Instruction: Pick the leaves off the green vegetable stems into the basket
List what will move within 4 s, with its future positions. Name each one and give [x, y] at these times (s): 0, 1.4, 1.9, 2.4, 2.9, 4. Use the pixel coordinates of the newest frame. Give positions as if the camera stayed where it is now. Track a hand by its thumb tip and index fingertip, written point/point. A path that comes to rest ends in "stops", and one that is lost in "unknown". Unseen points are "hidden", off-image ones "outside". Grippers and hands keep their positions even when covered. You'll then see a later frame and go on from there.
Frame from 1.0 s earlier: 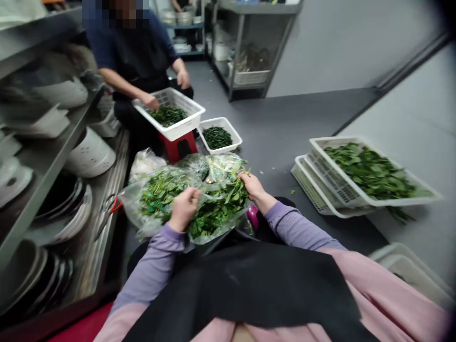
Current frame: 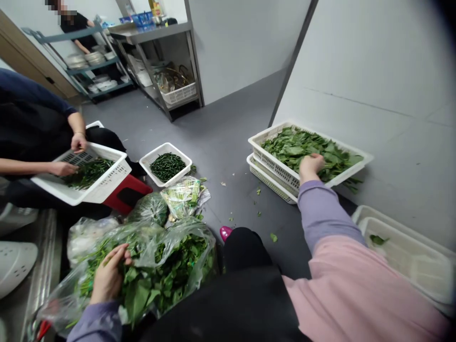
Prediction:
loose bunch of leafy green stems: [140, 288] outside outside outside outside outside
left hand: [178, 248]/[178, 244] [202, 290]/[206, 279] [179, 287]/[186, 281] [151, 300]/[160, 297] [153, 308]/[164, 298] [149, 312]/[159, 300]
right hand: [348, 159]/[345, 155] [211, 289]/[208, 291] [196, 281]/[195, 289] [189, 282]/[188, 276] [188, 290]/[185, 284] [169, 301]/[169, 301]

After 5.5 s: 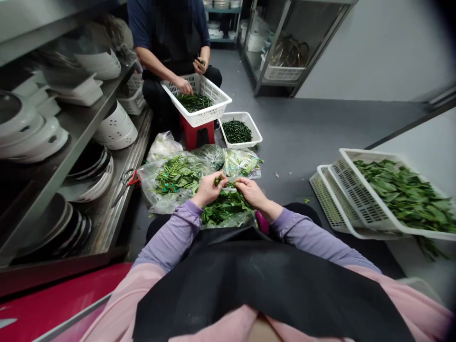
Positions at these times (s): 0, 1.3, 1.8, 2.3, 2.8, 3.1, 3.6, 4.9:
loose bunch of leafy green stems: [227, 197] [235, 203] [223, 194] [228, 195] [226, 194] [224, 194] [202, 197] [218, 197]
left hand: [278, 179]/[276, 182] [238, 163]/[235, 161] [270, 166]/[284, 169] [279, 182]/[284, 174] [278, 183]/[280, 173] [273, 182]/[276, 168] [258, 167]/[260, 174] [266, 172]/[271, 172]
right hand: [289, 180]/[286, 183] [291, 192]/[290, 192] [273, 186]/[273, 186] [283, 182]/[282, 183] [272, 178]/[273, 176] [268, 173]/[270, 176] [264, 149]/[265, 145] [272, 180]/[269, 182]

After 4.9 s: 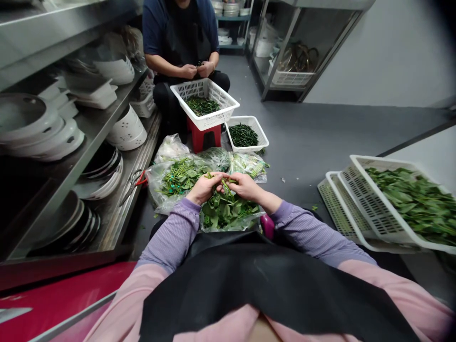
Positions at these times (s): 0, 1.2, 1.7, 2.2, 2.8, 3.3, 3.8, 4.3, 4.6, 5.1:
loose bunch of leafy green stems: [225, 198] [228, 205] [230, 202] [228, 204] [247, 201] [224, 204] [237, 194] [235, 201] [234, 197] [233, 205]
left hand: [273, 175]/[278, 175] [276, 174]/[277, 175] [281, 182]/[281, 183] [277, 177]/[276, 181] [244, 158]/[252, 161] [274, 171]/[289, 174] [275, 172]/[275, 174] [283, 179]/[281, 181] [286, 183]/[285, 182] [234, 157]/[238, 163]
right hand: [278, 183]/[276, 185] [286, 189]/[282, 194] [287, 188]/[289, 193] [286, 200]/[287, 204] [308, 182]/[308, 187] [274, 189]/[275, 189] [295, 181]/[295, 183] [287, 191]/[282, 192] [287, 183]/[284, 186] [293, 197]/[292, 202]

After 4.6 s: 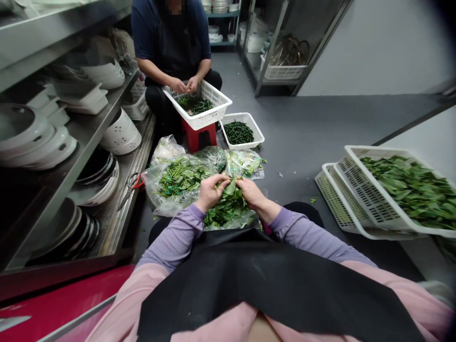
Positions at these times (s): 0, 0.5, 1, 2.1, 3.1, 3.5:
loose bunch of leafy green stems: [229, 197] [229, 205] [222, 198] [239, 193] [230, 195] [265, 180]
left hand: [280, 180]/[279, 179] [228, 157]/[232, 163] [262, 162]/[278, 160] [264, 177]/[267, 169] [278, 184]/[278, 186] [263, 168]/[264, 173]
right hand: [282, 179]/[279, 183] [289, 194]/[288, 198] [276, 187]/[272, 185] [288, 183]/[286, 183] [282, 197]/[285, 197] [312, 169]/[306, 175]

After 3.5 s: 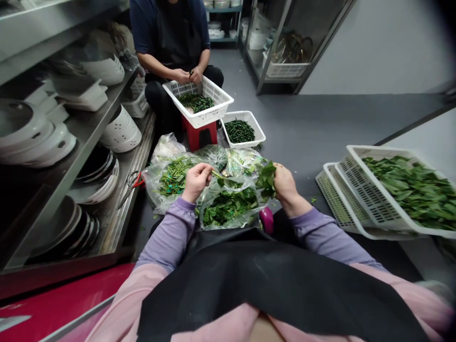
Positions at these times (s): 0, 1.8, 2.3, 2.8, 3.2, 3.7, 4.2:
bundle of leafy green stems: hidden hidden [257, 195] [257, 196] [268, 194] [260, 224] [262, 232]
teal twist tie: hidden hidden hidden hidden [255, 178] [246, 193] [246, 183]
left hand: [265, 168]/[267, 174] [275, 195]/[274, 194] unknown

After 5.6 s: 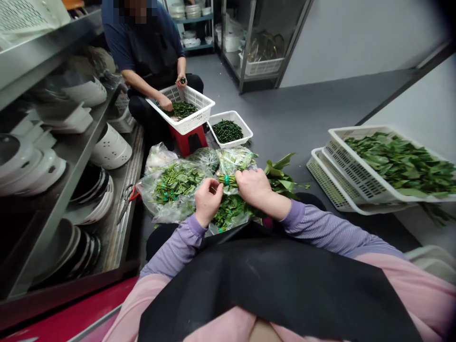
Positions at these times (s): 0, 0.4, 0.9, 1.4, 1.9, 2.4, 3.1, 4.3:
bundle of leafy green stems: [262, 180] [264, 181] [263, 181] [264, 204] [269, 191] [268, 191] [240, 193] [211, 216]
teal twist tie: [227, 179] [226, 181] [226, 183] [228, 190] [207, 178] [135, 170] hidden hidden
left hand: [271, 184]/[269, 186] [274, 186]/[273, 180] [274, 188]/[274, 188] [267, 181]/[265, 183] [252, 172]/[248, 174] [215, 156]/[211, 156] [264, 171]/[263, 166] [267, 182]/[270, 181]
right hand: [291, 180]/[290, 179] [290, 178]/[289, 180] [290, 182]/[289, 184] [298, 202]/[291, 197] [302, 186]/[300, 181] [300, 183]/[300, 178] [276, 185]/[279, 174] [279, 190]/[274, 194]

